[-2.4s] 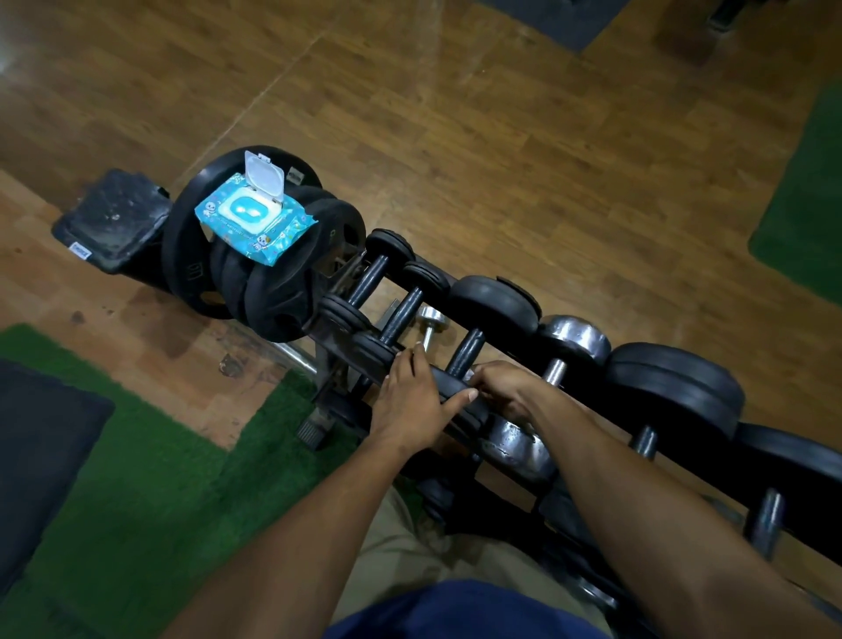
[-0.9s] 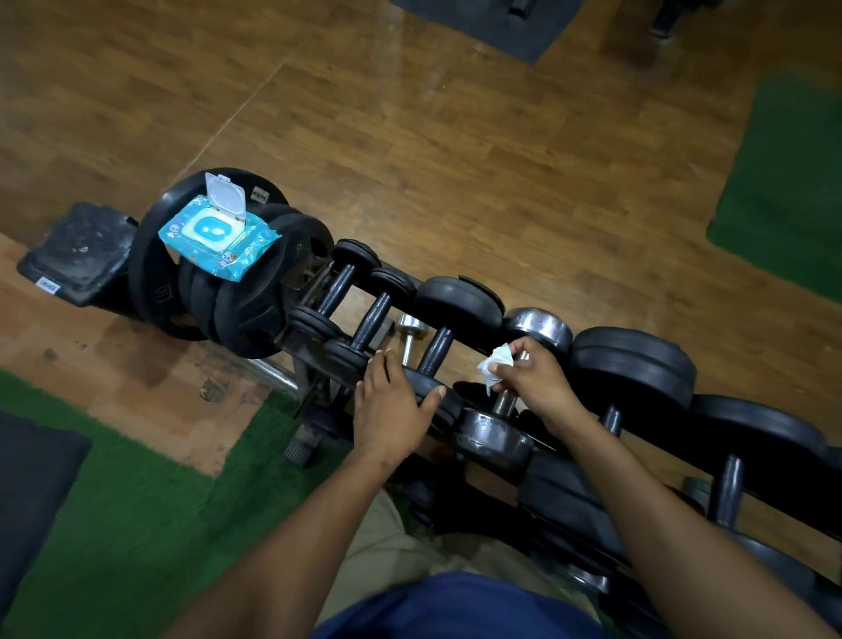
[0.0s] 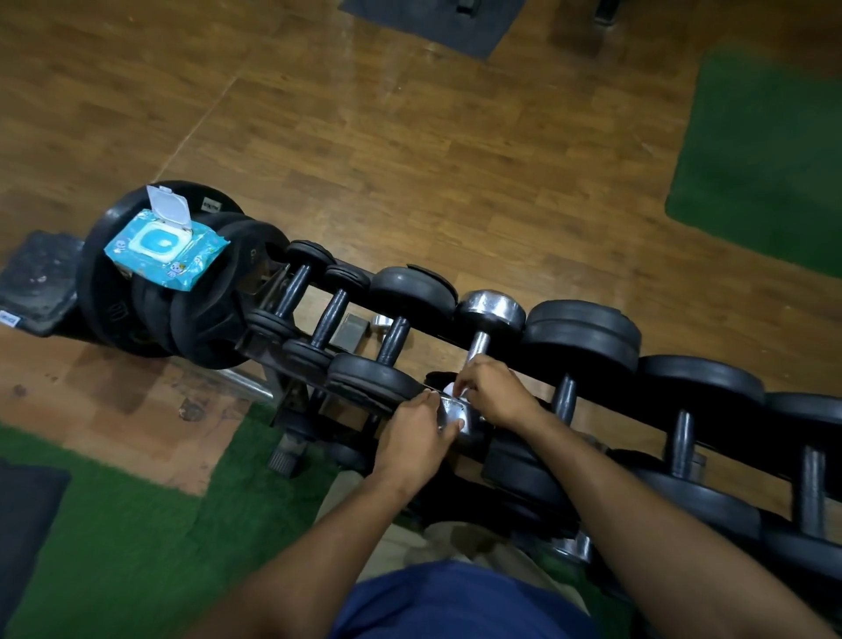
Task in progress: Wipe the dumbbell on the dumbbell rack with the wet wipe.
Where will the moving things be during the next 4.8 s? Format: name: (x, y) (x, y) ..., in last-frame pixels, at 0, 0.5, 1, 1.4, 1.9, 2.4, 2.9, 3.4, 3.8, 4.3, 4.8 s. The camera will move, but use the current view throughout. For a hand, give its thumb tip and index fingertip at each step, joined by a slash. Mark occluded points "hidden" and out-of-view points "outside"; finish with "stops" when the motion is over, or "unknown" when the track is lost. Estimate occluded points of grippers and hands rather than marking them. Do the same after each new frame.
white wet wipe: (453, 390) (460, 376) (466, 355) (468, 364) (476, 343) (488, 354) (488, 353) (486, 367) (478, 383) (478, 349) hidden
right hand: (474, 395)/(456, 397) (477, 390)/(457, 385) (469, 368)/(461, 367) (479, 368)/(467, 358) (492, 366)/(473, 342) (500, 365)/(485, 363) (502, 359)/(489, 349) (492, 377)/(481, 368) (487, 390)/(474, 389) (496, 349)/(484, 357) (461, 353)/(465, 355)

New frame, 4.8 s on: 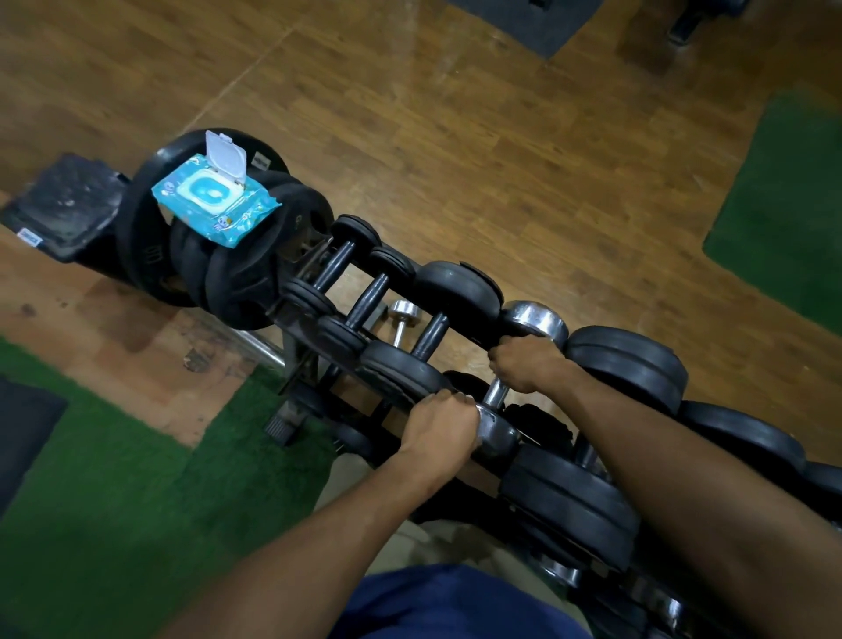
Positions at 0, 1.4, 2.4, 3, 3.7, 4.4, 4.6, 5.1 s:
white wet wipe: hidden (490, 406) (508, 415) (510, 414) (511, 414) (546, 425) (556, 429) (582, 438)
left hand: (475, 427)/(464, 407) (483, 432)/(467, 406) (467, 451)/(466, 416) (476, 464)/(468, 414) (507, 458)/(464, 412) (623, 520)/(548, 444) stops
right hand: (498, 363)/(499, 365) (504, 411)/(494, 408) (517, 421)/(505, 422) (516, 414)/(500, 421) (523, 421)/(517, 417) (589, 471)/(586, 471) (597, 469)/(585, 463) (595, 447)/(581, 436)

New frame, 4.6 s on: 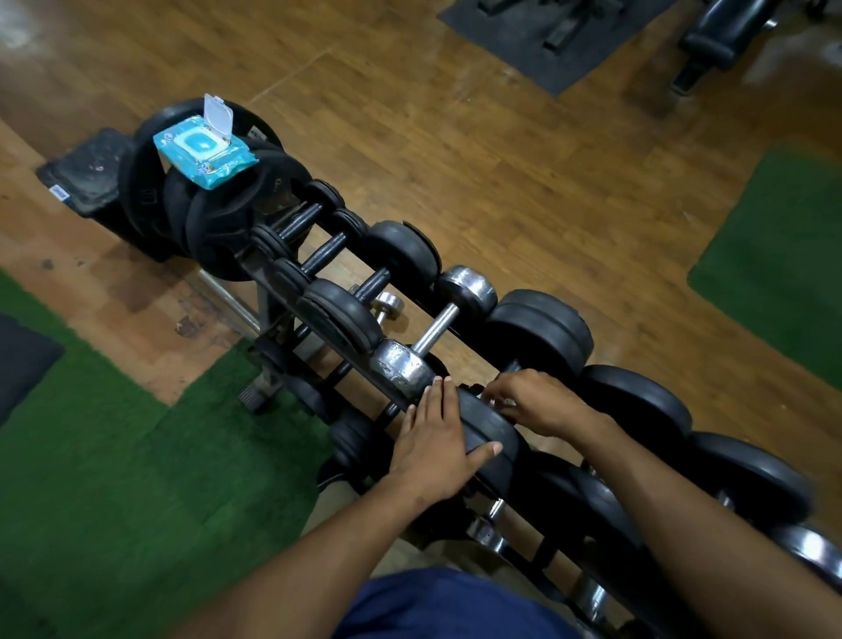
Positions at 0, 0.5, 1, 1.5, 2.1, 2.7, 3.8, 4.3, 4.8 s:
white wet wipe: (466, 372) (488, 381) (506, 365) (515, 363) (500, 384) (521, 385) (508, 407) (506, 411) (525, 385)
right hand: (494, 407)/(486, 402) (497, 389)/(489, 382) (530, 386)/(510, 365) (533, 390)/(519, 362) (513, 392)/(500, 386) (526, 393)/(518, 381) (511, 417)/(501, 417) (517, 425)/(508, 422) (522, 398)/(522, 390)

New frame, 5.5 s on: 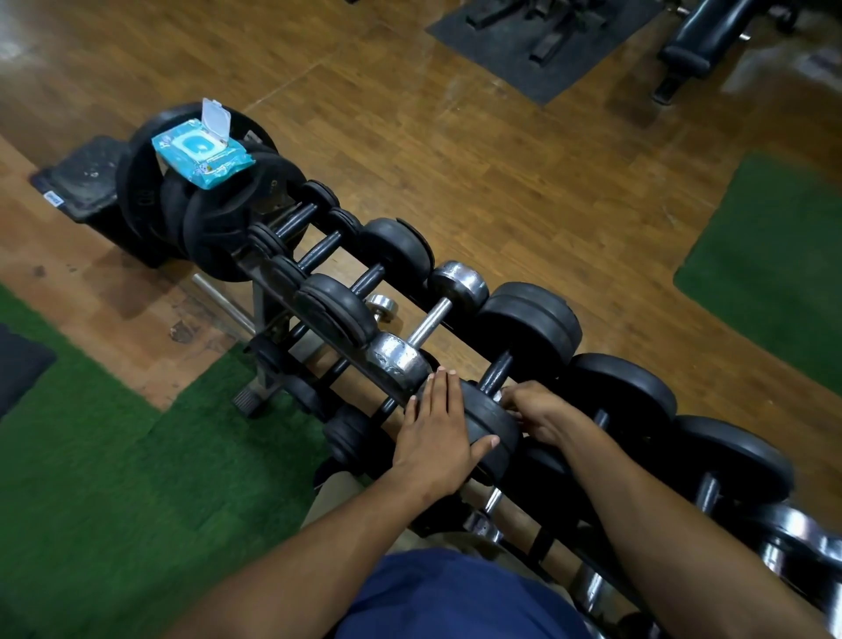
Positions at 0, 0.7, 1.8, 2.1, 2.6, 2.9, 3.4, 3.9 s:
white wet wipe: (499, 397) hidden hidden (515, 377) (530, 363) (554, 376) (616, 421) (601, 450)
left hand: (497, 431)/(451, 366) (495, 430)/(450, 366) (497, 430)/(453, 366) (499, 432)/(453, 367) (499, 432)/(453, 368) (496, 435)/(450, 368) (497, 438)/(456, 370) (605, 497)/(561, 428)
right hand: (503, 412)/(493, 406) (496, 354)/(492, 355) (499, 411)/(487, 406) (509, 387)/(507, 370) (531, 373)/(534, 363) (565, 386)/(563, 376) (629, 428)/(628, 421) (612, 459)/(601, 437)

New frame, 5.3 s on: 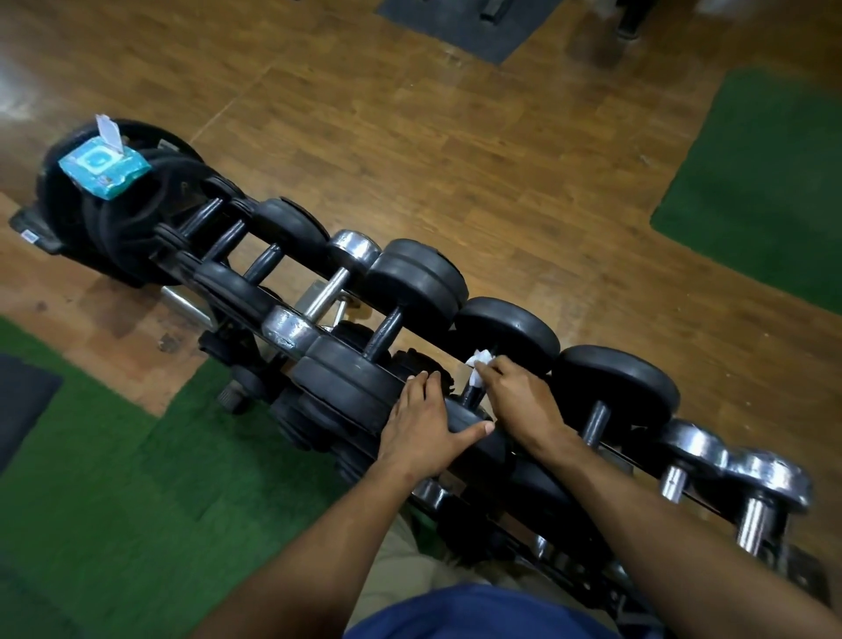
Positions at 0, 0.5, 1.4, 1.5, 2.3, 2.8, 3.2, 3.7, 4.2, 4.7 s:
white wet wipe: (479, 364) (492, 353) (484, 405) (486, 407) (495, 355) (456, 379) (480, 384) (510, 391) (508, 368) (518, 367)
left hand: (492, 423)/(433, 367) (493, 423)/(435, 369) (491, 422)/(433, 367) (491, 422)/(434, 368) (492, 422)/(435, 368) (490, 422)/(415, 369) (491, 421)/(419, 371) (490, 423)/(420, 370) (492, 423)/(419, 369) (501, 430)/(444, 372)
right hand: (488, 392)/(479, 361) (507, 371)/(499, 358) (480, 419)/(473, 421) (479, 421)/(468, 421) (510, 361)/(494, 356) (460, 378)/(478, 386) (463, 387)/(469, 395) (519, 396)/(511, 389) (506, 386)/(503, 371) (524, 373)/(525, 363)

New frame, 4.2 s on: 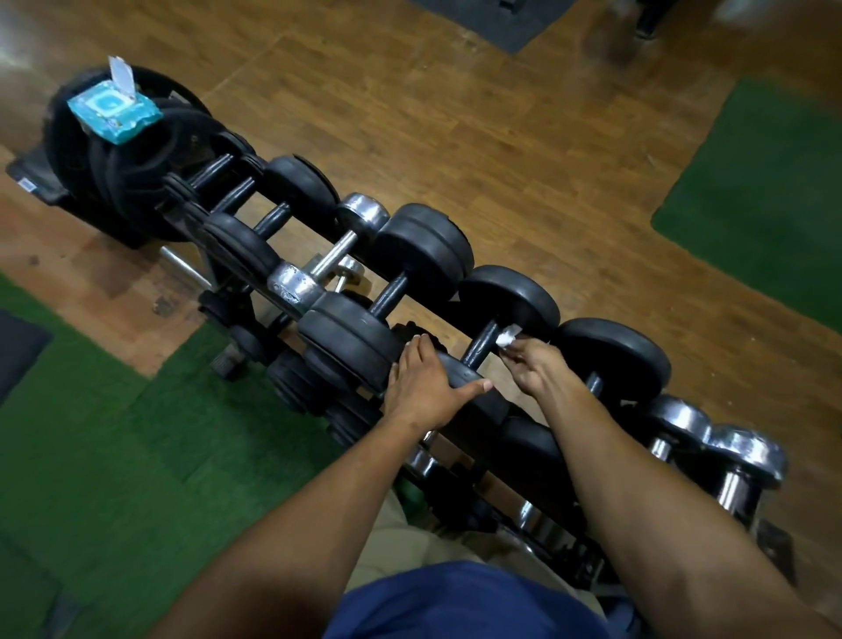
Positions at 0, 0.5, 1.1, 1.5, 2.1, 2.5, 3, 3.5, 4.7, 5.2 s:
white wet wipe: (508, 337) (518, 333) (568, 433) (583, 407) (576, 408) (575, 393) (592, 395) (594, 401) (573, 412) (597, 417)
left hand: (491, 381)/(422, 329) (500, 387)/(448, 330) (582, 460)/(537, 399) (585, 459)/(537, 397) (585, 462)/(539, 401) (587, 463)/(539, 401) (590, 465)/(538, 402) (585, 462)/(540, 400) stops
right hand: (505, 354)/(502, 340) (524, 339)/(526, 330) (573, 438)/(558, 429) (591, 407)/(573, 391) (583, 424)/(572, 416) (575, 411)/(566, 400) (592, 407)/(596, 394) (597, 404)/(600, 428) (586, 433)/(573, 413) (596, 426)/(593, 423)

